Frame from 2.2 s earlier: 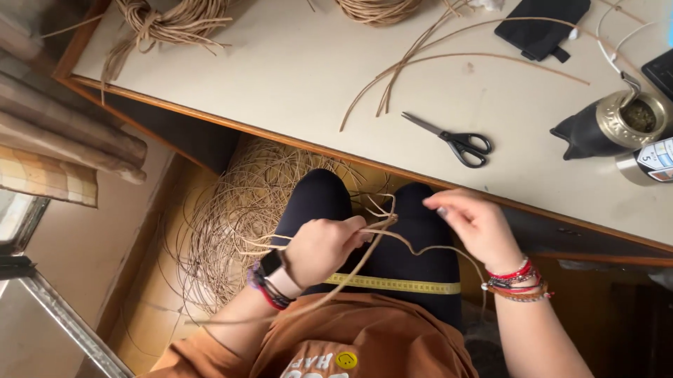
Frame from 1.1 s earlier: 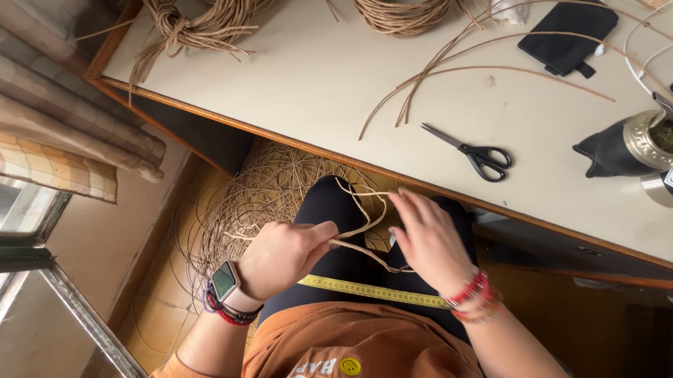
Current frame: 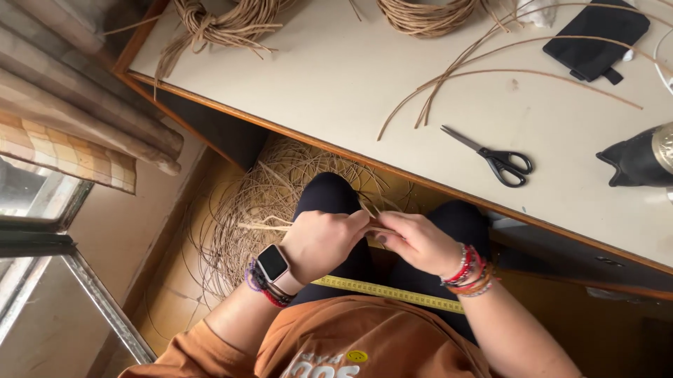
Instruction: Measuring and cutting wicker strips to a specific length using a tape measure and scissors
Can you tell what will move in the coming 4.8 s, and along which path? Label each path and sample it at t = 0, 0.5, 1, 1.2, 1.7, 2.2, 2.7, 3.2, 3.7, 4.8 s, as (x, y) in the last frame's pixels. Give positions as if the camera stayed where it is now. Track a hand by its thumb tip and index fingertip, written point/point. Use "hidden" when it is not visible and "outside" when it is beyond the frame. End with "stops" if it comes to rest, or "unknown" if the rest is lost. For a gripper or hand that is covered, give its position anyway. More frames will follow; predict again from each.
bunch of long wicker strips: (371, 223) (371, 221) (407, 238) (394, 227) (408, 244) (387, 248) (359, 233) (391, 214) (419, 224) (372, 263)
left hand: (363, 228)/(360, 228) (298, 211)/(292, 212) (403, 251)/(397, 241) (343, 227)/(332, 230) (408, 259)/(401, 239) (378, 249)/(370, 247) (347, 237)/(335, 242) (300, 213)/(300, 212) (334, 217)/(332, 220) (450, 294)/(457, 247)
right hand: (376, 236)/(367, 229) (508, 255)/(522, 271) (422, 244)/(409, 239) (485, 243)/(461, 226) (429, 249)/(413, 242) (408, 244)/(406, 254) (375, 233)/(357, 206) (515, 257)/(511, 254) (532, 265)/(521, 268) (447, 273)/(437, 273)

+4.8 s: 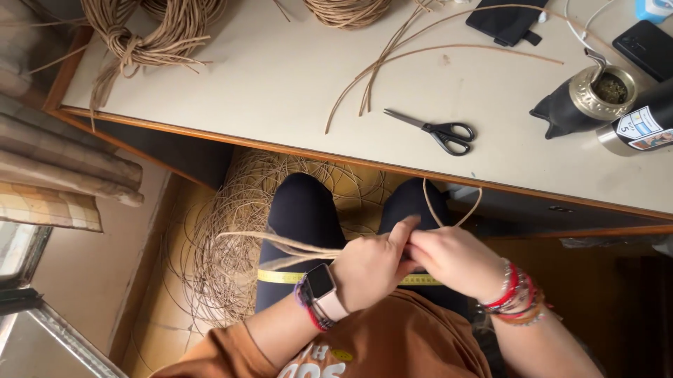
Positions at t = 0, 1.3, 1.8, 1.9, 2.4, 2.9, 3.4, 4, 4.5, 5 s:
black-handled scissors: (433, 129) (433, 129) (428, 133) (429, 134) (415, 251) (402, 243) (452, 134) (449, 124) stops
bunch of long wicker strips: (339, 254) (371, 230) (388, 201) (380, 195) (357, 189) (376, 237) (369, 210) (369, 223) (385, 242) (378, 197)
left hand: (417, 268)/(415, 222) (334, 244)/(333, 223) (382, 206)/(381, 216) (372, 202)/(370, 213) (350, 197)/(352, 213) (366, 249)/(367, 271) (365, 218)/(364, 242) (359, 229)/(345, 253) (375, 245)/(363, 263) (378, 199)/(393, 212)
right hand: (411, 249)/(403, 251) (425, 238)/(415, 234) (453, 155)/(445, 128) (450, 152)/(442, 127) (411, 275)/(402, 266) (411, 266)/(390, 268) (458, 157)/(466, 138) (414, 239)/(389, 276) (416, 212)/(418, 211) (398, 247)/(409, 246)

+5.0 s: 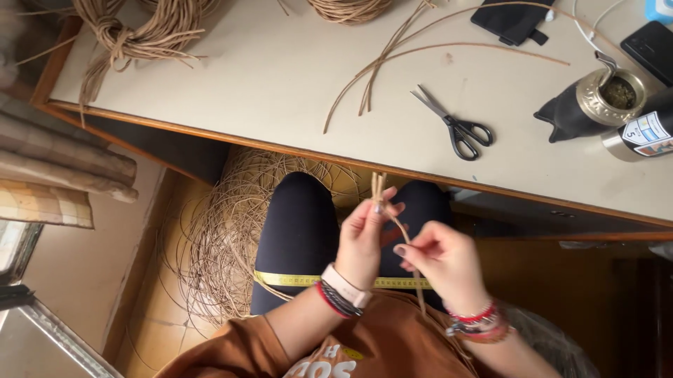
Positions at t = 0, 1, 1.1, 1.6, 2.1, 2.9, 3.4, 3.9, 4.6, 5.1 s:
bunch of long wicker strips: (379, 200) (365, 205) (352, 208) (370, 224) (380, 199) (384, 202) (396, 238) (378, 214) (374, 208) (386, 234)
left hand: (378, 202)/(393, 215) (321, 140)/(323, 157) (265, 136)/(267, 150) (308, 236)/(313, 241) (280, 206)/(285, 199) (289, 205)/(290, 200) (412, 246)/(388, 234) (293, 202)/(275, 208) (275, 211)/(260, 198) (380, 239)/(363, 238)
right hand: (397, 250)/(409, 250) (396, 236)/(401, 257) (412, 242)/(419, 264) (420, 237)/(434, 243) (475, 215)/(477, 220) (489, 222)/(480, 223) (408, 234)/(424, 248) (472, 223)/(474, 230) (486, 221)/(507, 234) (411, 255)/(412, 221)

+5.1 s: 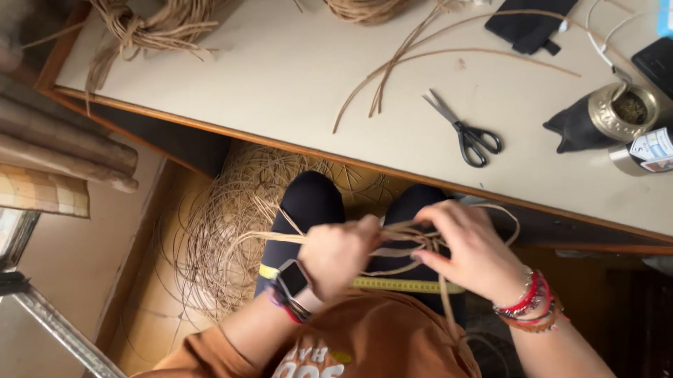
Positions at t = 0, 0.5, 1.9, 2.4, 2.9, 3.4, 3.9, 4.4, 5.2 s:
bunch of long wicker strips: (391, 233) (301, 193) (382, 226) (365, 216) (344, 209) (334, 208) (373, 241) (370, 211) (351, 209)
left hand: (385, 238)/(369, 236) (281, 204)/(276, 199) (382, 253)/(390, 193) (355, 221)/(347, 223) (324, 206)/(317, 209) (318, 208)/(309, 209) (342, 239)/(346, 235) (258, 203)/(258, 204) (321, 210)/(309, 224)
right hand: (416, 255)/(418, 221) (510, 277)/(492, 270) (403, 231)/(391, 229) (419, 241)/(404, 246) (452, 239)/(425, 249) (460, 260)/(459, 192) (396, 241)/(398, 254) (491, 225)/(506, 238) (408, 207)/(398, 199)

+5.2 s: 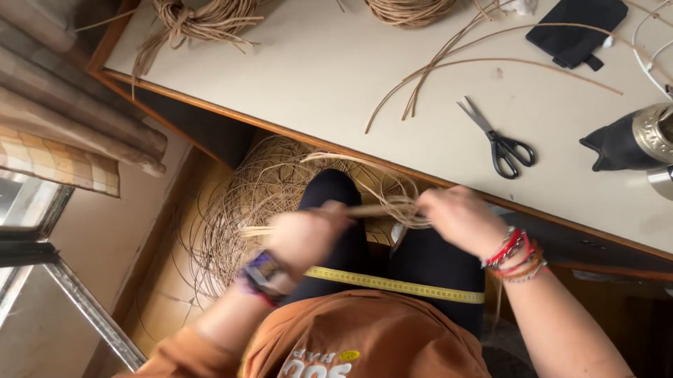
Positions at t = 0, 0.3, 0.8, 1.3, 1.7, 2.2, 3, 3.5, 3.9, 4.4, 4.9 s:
bunch of long wicker strips: (373, 211) (357, 225) (359, 227) (400, 242) (363, 245) (333, 229) (354, 219) (350, 219) (357, 231) (354, 230) (373, 235)
left hand: (345, 209)/(332, 222) (320, 233)/(312, 235) (287, 219)/(270, 218) (395, 250)/(389, 232) (342, 239)/(345, 233) (317, 230)/(320, 223) (334, 216)/(329, 219) (280, 220)/(275, 221) (352, 250)/(353, 193) (313, 233)/(300, 234) (370, 247)/(364, 220)
right hand: (430, 213)/(420, 205) (401, 236)/(386, 210) (451, 252)/(463, 260) (410, 234)/(397, 241) (398, 248)/(396, 253) (369, 247)/(348, 201) (396, 253)/(386, 206) (421, 224)/(411, 230) (376, 236)/(375, 240) (404, 244)/(388, 235) (382, 229)/(375, 230)

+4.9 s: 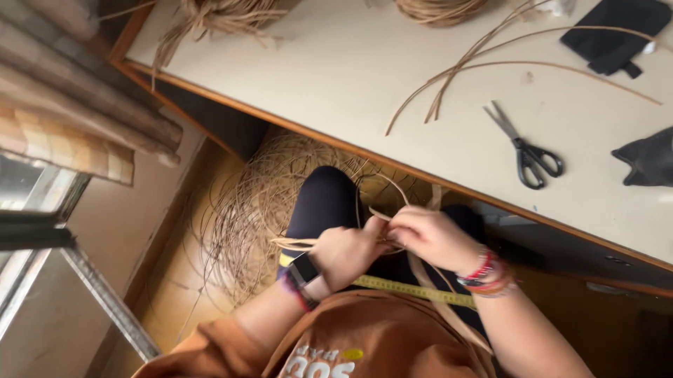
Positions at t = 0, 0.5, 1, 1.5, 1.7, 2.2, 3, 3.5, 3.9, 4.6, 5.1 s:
bunch of long wicker strips: (386, 237) (373, 252) (376, 236) (383, 236) (378, 233) (388, 251) (392, 244) (383, 247) (361, 213) (359, 222) (344, 238)
left hand: (382, 249)/(377, 222) (347, 256)/(344, 252) (353, 246)/(349, 248) (373, 248)/(367, 251) (366, 243)/(356, 244) (385, 257)/(374, 258) (375, 250)/(370, 247) (354, 250)/(347, 253) (311, 210)/(306, 212) (296, 217)/(290, 219) (338, 241)/(332, 243)
right hand: (396, 232)/(389, 232) (402, 238)/(387, 242) (404, 247)/(403, 243) (390, 232)/(393, 229) (390, 240)/(388, 222) (388, 259)/(384, 254) (460, 238)/(455, 226) (440, 218)/(413, 248) (468, 249)/(450, 229) (455, 217)/(459, 203) (356, 246)/(351, 237)

